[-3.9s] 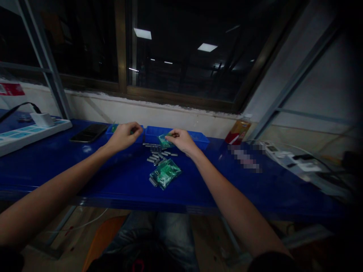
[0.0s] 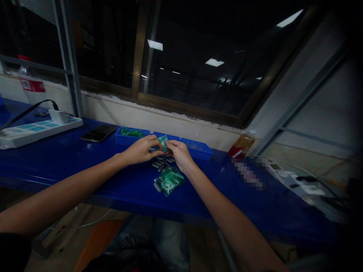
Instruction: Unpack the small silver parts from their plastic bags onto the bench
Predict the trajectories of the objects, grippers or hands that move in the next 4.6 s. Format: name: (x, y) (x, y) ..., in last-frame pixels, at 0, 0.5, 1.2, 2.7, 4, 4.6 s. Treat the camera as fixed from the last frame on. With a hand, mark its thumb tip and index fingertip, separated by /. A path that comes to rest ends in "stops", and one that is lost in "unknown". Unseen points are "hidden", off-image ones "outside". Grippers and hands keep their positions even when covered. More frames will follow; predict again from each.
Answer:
green plastic bag: (162, 144) (159, 144) (162, 141) (161, 144) hidden (123, 130)
left hand: (163, 153)/(162, 151) (159, 140)/(157, 144) (155, 137)/(155, 132) (157, 141)/(157, 141) unknown
right hand: (165, 141)/(164, 145) (167, 145)/(162, 143) (167, 141)/(168, 141) (172, 145)/(163, 144) (166, 150)/(157, 146) (162, 151)/(155, 147)

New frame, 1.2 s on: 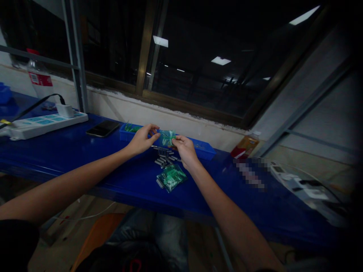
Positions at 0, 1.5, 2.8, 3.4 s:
green plastic bag: (166, 138) (165, 141) hidden (128, 127)
left hand: (159, 135)/(159, 129) (161, 138)/(161, 139) unknown
right hand: (171, 138)/(172, 139) (176, 143)/(167, 141) (169, 147)/(160, 143) (166, 149)/(159, 145)

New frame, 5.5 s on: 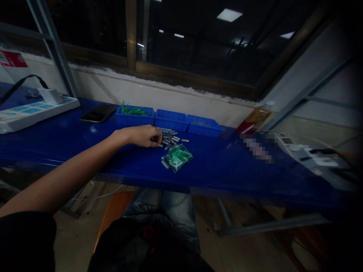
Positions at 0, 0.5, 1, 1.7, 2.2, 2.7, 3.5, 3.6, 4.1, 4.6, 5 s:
small silver cylinder: hidden (161, 140) (162, 124) (164, 121) (163, 121) (164, 120) hidden hidden hidden hidden hidden
small silver cylinder: hidden hidden hidden hidden hidden hidden hidden (161, 138) (164, 128) (161, 128) (163, 123)
left hand: (157, 146)/(159, 145) (158, 144)/(159, 142) (161, 124)/(161, 125) (164, 122)/(165, 117) (161, 118)/(159, 124) (163, 123)/(164, 123) (155, 145)/(160, 147) (155, 139)/(160, 141) (162, 124)/(161, 124) stops

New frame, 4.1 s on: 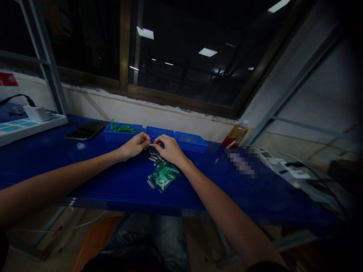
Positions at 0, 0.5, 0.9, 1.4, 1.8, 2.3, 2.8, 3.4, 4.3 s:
small silver cylinder: (151, 145) (148, 145) (151, 140) (166, 134) hidden hidden hidden hidden hidden
small silver cylinder: hidden hidden hidden hidden hidden (148, 147) (148, 145) (150, 141) (150, 140)
left hand: (150, 141)/(149, 141) (148, 138)/(148, 139) (149, 140)/(149, 141) (148, 147)/(152, 146) (146, 152)/(150, 149) (146, 151)/(147, 147) (146, 143)/(147, 144) (148, 139)/(148, 140) (149, 139)/(146, 146)
right hand: (153, 145)/(153, 144) (150, 147)/(149, 145) (151, 143)/(151, 142) (166, 135)/(165, 137) (175, 136)/(175, 136) (175, 137)/(172, 137) (171, 135)/(171, 138) (151, 144)/(151, 142) (150, 145)/(150, 140)

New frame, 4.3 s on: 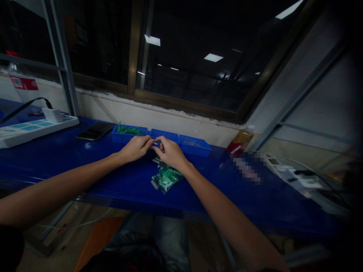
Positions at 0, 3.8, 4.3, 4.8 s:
right hand: (154, 147)/(155, 143) (156, 143)/(158, 148) (156, 143)/(158, 148) (159, 138)/(159, 147)

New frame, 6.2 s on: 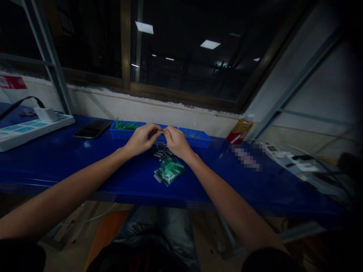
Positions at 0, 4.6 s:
left hand: (160, 133)/(161, 131) (152, 145)/(149, 143)
right hand: (164, 130)/(163, 135) (202, 91)/(194, 90)

